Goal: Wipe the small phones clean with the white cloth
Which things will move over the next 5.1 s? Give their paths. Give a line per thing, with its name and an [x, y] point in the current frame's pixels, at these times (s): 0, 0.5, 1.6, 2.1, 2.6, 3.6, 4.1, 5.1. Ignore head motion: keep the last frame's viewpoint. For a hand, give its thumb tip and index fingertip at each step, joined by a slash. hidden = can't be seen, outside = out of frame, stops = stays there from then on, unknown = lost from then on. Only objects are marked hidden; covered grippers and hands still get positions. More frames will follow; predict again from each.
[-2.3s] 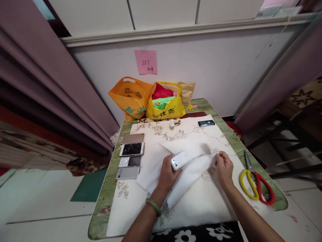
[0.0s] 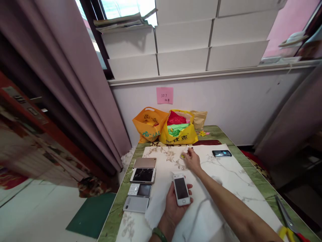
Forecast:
white cloth: [199, 212] [199, 212] [199, 212] [199, 212] [199, 212] [199, 212] [205, 223] [192, 232]
small white smartphone: [181, 190] [183, 188] [184, 191] [184, 190] [184, 189] [184, 188] [185, 190] [187, 194]
small spray bottle: [183, 156] [203, 183] [194, 192] [196, 193] [190, 153] [185, 155] stops
left hand: [176, 182]/[184, 179] [177, 181]/[187, 182] [179, 182]/[187, 181] [179, 182]/[186, 181] [178, 182]/[188, 182] [179, 181]/[188, 181] [179, 182]/[189, 181] [183, 185]/[188, 185]
right hand: [185, 154]/[186, 152] [199, 184]/[197, 171] [194, 195]/[190, 182] [195, 195]/[192, 184] [188, 158]/[190, 156] [227, 177]/[234, 182] [230, 184]/[233, 187] [189, 183]/[187, 181]

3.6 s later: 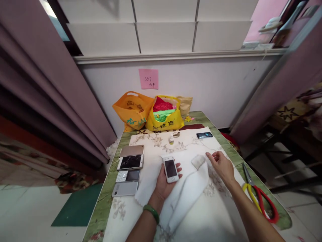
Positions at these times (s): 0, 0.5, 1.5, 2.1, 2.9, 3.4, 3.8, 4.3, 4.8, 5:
white cloth: [187, 188] [186, 189] [177, 199] [181, 196] [183, 198] [185, 198] stops
small white smartphone: [171, 169] [171, 170] [173, 174] [175, 175] [178, 179] [179, 174] [173, 162] [180, 169] [177, 161] [178, 161]
left hand: [165, 164]/[174, 162] [165, 165]/[175, 162] [169, 166]/[174, 166] [170, 167]/[177, 168] [177, 169]/[179, 173] [179, 166]/[176, 175] [169, 158]/[170, 165] [180, 165]/[179, 169] [178, 159]/[176, 163] [177, 159]/[176, 164]
right hand: [207, 154]/[212, 158] [209, 160]/[212, 162] [174, 164]/[173, 163] [181, 155]/[180, 155] [180, 164]/[178, 163] [184, 162]/[181, 164] [180, 167]/[183, 174] [185, 163]/[184, 169] [185, 163]/[185, 168] [187, 161]/[185, 165]

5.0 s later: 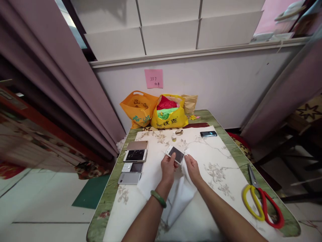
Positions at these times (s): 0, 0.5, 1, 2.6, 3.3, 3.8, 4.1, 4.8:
white cloth: [181, 191] [177, 189] [182, 190] [188, 181] [176, 191] [175, 192] [175, 189] [175, 192]
small white smartphone: [177, 156] [176, 164] [182, 165] [172, 166] [171, 166] [173, 166] [169, 168] [170, 168]
left hand: [176, 154]/[175, 159] [174, 158]/[176, 163] [182, 157]/[179, 164] [166, 161]/[172, 158] [164, 159]/[174, 159] stops
right hand: [186, 157]/[184, 161] [187, 157]/[186, 163] [191, 156]/[189, 161] [229, 160]/[220, 162] [180, 158]/[176, 158] [185, 169]/[185, 169] [176, 171]/[171, 165] [173, 178]/[171, 161]

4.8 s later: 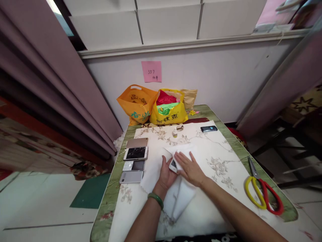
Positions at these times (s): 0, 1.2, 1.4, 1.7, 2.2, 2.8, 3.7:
white cloth: [181, 188] [185, 184] [187, 185] [187, 187] [187, 186] [183, 189] [187, 187]
small white smartphone: [174, 165] [183, 163] [185, 163] [186, 159] [185, 151] [183, 168] [178, 151]
left hand: [166, 156]/[177, 155] [183, 152]/[180, 162] [183, 152]/[182, 161] [181, 149]/[183, 157] [183, 152]/[182, 158] [189, 162]/[183, 166] [173, 150]/[176, 154]
right hand: [177, 174]/[174, 158] [187, 151]/[186, 156] [192, 151]/[190, 157] [192, 151]/[190, 158] [195, 152]/[193, 158] [190, 157]/[192, 163] [185, 161]/[186, 166]

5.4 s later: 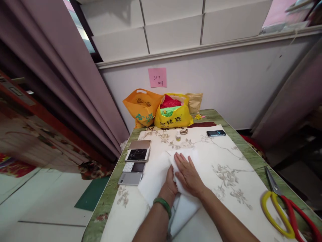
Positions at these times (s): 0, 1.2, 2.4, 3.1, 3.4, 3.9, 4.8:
white cloth: [183, 199] [182, 201] [184, 200] [186, 198] [184, 201] [189, 195] [187, 199]
small white smartphone: hidden [178, 161] [181, 165] [182, 166] [178, 165] [184, 169] hidden
left hand: [176, 162]/[179, 159] [174, 161]/[183, 162] [176, 158]/[188, 158] [180, 160]/[189, 159] [175, 159]/[183, 156] [181, 160]/[187, 157] unknown
right hand: [177, 172]/[175, 157] [180, 175]/[176, 171] [180, 175]/[181, 172] [185, 168]/[181, 163] [179, 178]/[178, 175] [200, 157]/[200, 156] [187, 168]/[187, 168]

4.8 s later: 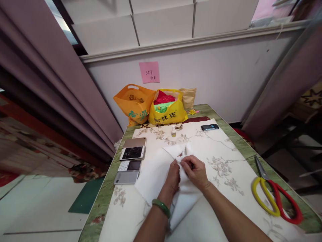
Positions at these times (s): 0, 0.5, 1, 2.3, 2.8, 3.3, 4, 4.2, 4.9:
small white smartphone: hidden hidden [176, 163] [174, 155] [177, 155] [178, 156] [176, 158] stops
right hand: [183, 162]/[182, 163] [190, 155]/[189, 156] [197, 150]/[195, 152] [176, 170]/[173, 166] [181, 165]/[176, 164] [178, 167]/[175, 165] [176, 172]/[175, 171] [179, 164]/[180, 160] [187, 158]/[187, 158]

